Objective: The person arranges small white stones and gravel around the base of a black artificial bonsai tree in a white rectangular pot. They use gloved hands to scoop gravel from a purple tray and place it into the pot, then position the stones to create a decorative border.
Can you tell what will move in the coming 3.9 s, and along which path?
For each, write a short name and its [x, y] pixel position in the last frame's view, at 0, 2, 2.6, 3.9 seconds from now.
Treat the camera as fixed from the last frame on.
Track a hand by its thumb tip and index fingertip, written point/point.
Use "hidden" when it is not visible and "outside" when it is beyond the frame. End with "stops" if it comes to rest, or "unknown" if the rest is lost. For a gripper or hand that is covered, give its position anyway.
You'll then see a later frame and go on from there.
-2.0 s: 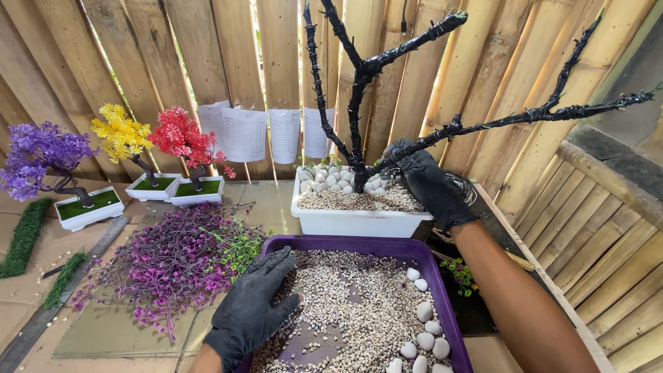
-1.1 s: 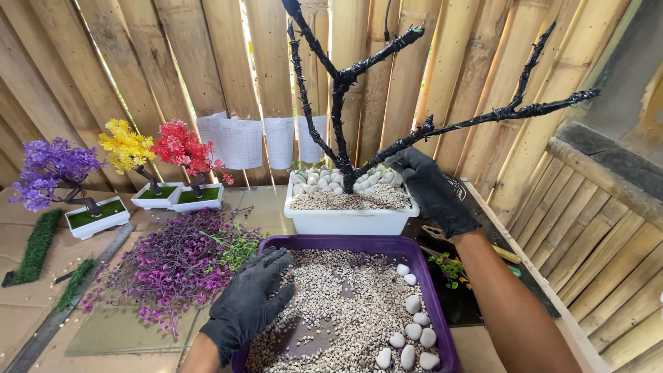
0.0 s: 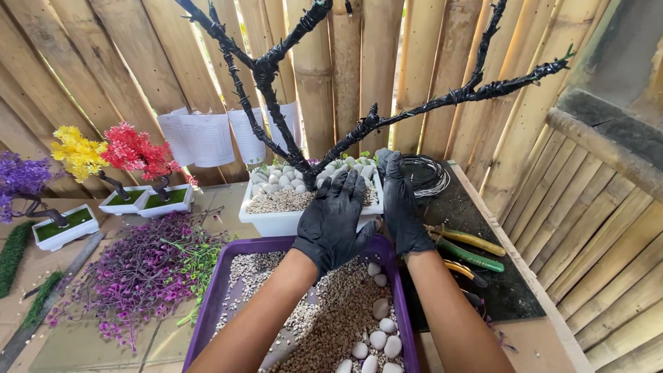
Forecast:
left hand: [377, 222]/[366, 176] [371, 222]/[366, 178] [378, 229]/[366, 176] [370, 243]/[374, 190]

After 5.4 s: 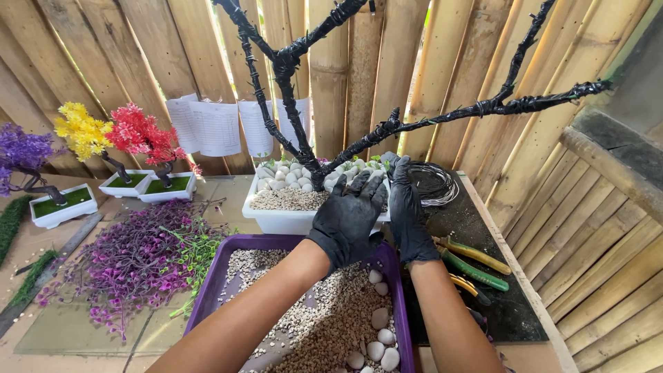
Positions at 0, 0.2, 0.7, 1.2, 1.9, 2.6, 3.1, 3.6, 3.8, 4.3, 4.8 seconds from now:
left hand: [379, 240]/[386, 187] [381, 235]/[388, 185] [377, 234]/[390, 181] [374, 236]/[383, 174] [375, 232]/[369, 182] [392, 230]/[379, 166] [394, 232]/[388, 167] [392, 228]/[384, 175] [389, 227]/[384, 176] [383, 230]/[382, 175] [377, 232]/[384, 178]
right hand: [382, 155]/[370, 162] [395, 149]/[377, 151] [404, 156]/[381, 154] [400, 151]/[380, 153] [404, 155]/[384, 156] [393, 158]/[377, 161] [388, 154]/[380, 156] [397, 157]/[379, 156] [397, 153]/[381, 155] [385, 162]/[381, 155] [388, 159]/[387, 154]

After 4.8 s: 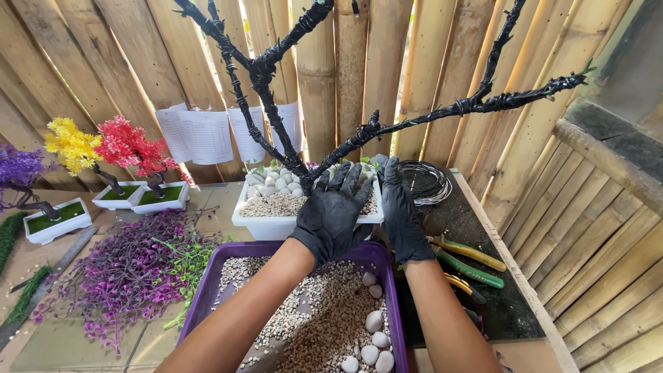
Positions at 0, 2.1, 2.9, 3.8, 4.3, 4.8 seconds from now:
left hand: [366, 231]/[371, 177] [377, 225]/[378, 187] [291, 232]/[294, 195] [287, 222]/[287, 199] [291, 227]/[299, 194] [288, 236]/[292, 190]
right hand: [373, 158]/[374, 153] [392, 170]/[385, 153] [372, 150]/[374, 154] [379, 164]/[388, 155] stops

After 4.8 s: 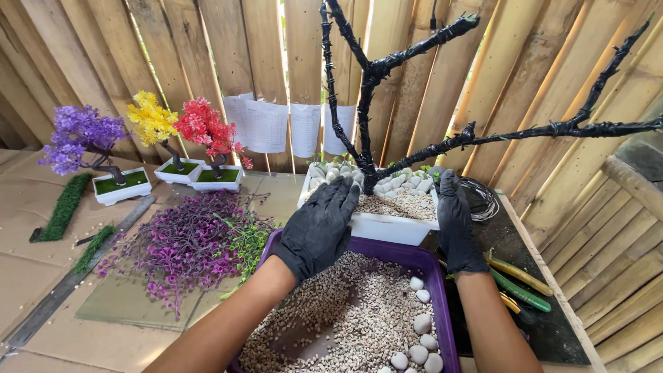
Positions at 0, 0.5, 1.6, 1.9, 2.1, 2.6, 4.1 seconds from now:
handful of beige gravel: hidden hidden [364, 337] [369, 338] [371, 336] [364, 334] [352, 304]
left hand: [348, 230]/[361, 187] [334, 236]/[345, 193] [319, 254]/[323, 202] stops
right hand: [433, 171]/[435, 169] [436, 182]/[446, 168] [360, 345]/[354, 322] [355, 351]/[365, 327] [368, 338]/[369, 327] [346, 340]/[364, 331] [333, 310]/[355, 312]

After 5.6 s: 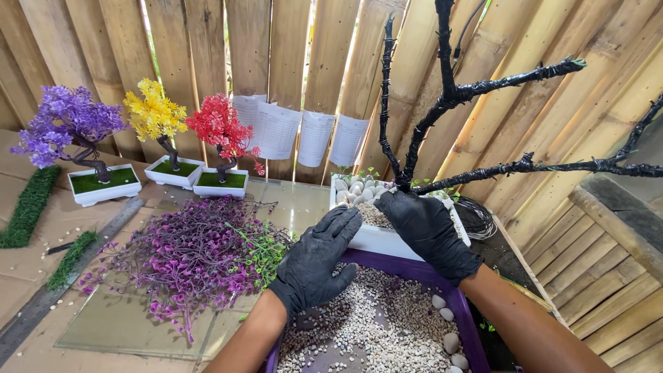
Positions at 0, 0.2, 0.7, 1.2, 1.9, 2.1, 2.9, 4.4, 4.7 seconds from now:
left hand: [354, 269]/[361, 217] [355, 268]/[361, 218] [358, 274]/[364, 222] [374, 282]/[395, 228] [402, 264]/[417, 220] [406, 262]/[419, 221] [406, 267]/[428, 227] [410, 273]/[429, 228] [411, 273]/[437, 231]
right hand: [392, 207]/[381, 205] [392, 207]/[384, 206] [390, 236]/[394, 236] [371, 296]/[383, 301] [374, 291]/[363, 272] [372, 290]/[358, 275] [358, 286]/[352, 269] [370, 298]/[365, 290] [383, 300]/[374, 287]

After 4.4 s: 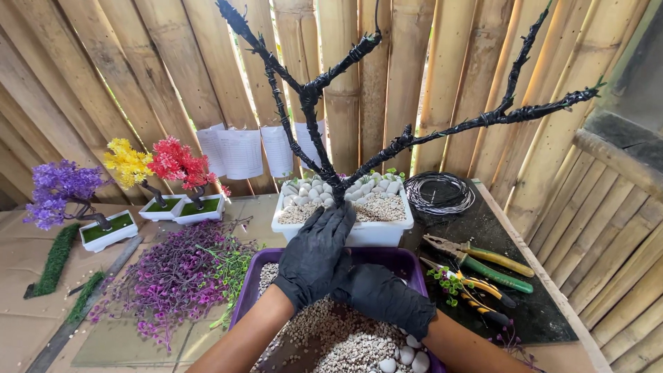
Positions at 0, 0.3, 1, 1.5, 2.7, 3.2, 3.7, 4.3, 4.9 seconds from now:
left hand: [347, 258]/[355, 212] [355, 257]/[367, 213] [339, 253]/[343, 206] [323, 249]/[327, 210] [362, 248]/[368, 203] [364, 249]/[369, 203] [381, 253]/[394, 211] [332, 246]/[338, 211] [306, 247]/[309, 211]
right hand: [335, 287]/[332, 280] [345, 286]/[335, 276] [331, 294]/[336, 286] [333, 292]/[346, 294] [329, 290]/[335, 277] [334, 290]/[333, 276] [348, 282]/[342, 272] [332, 295]/[344, 293] [326, 286]/[338, 285]

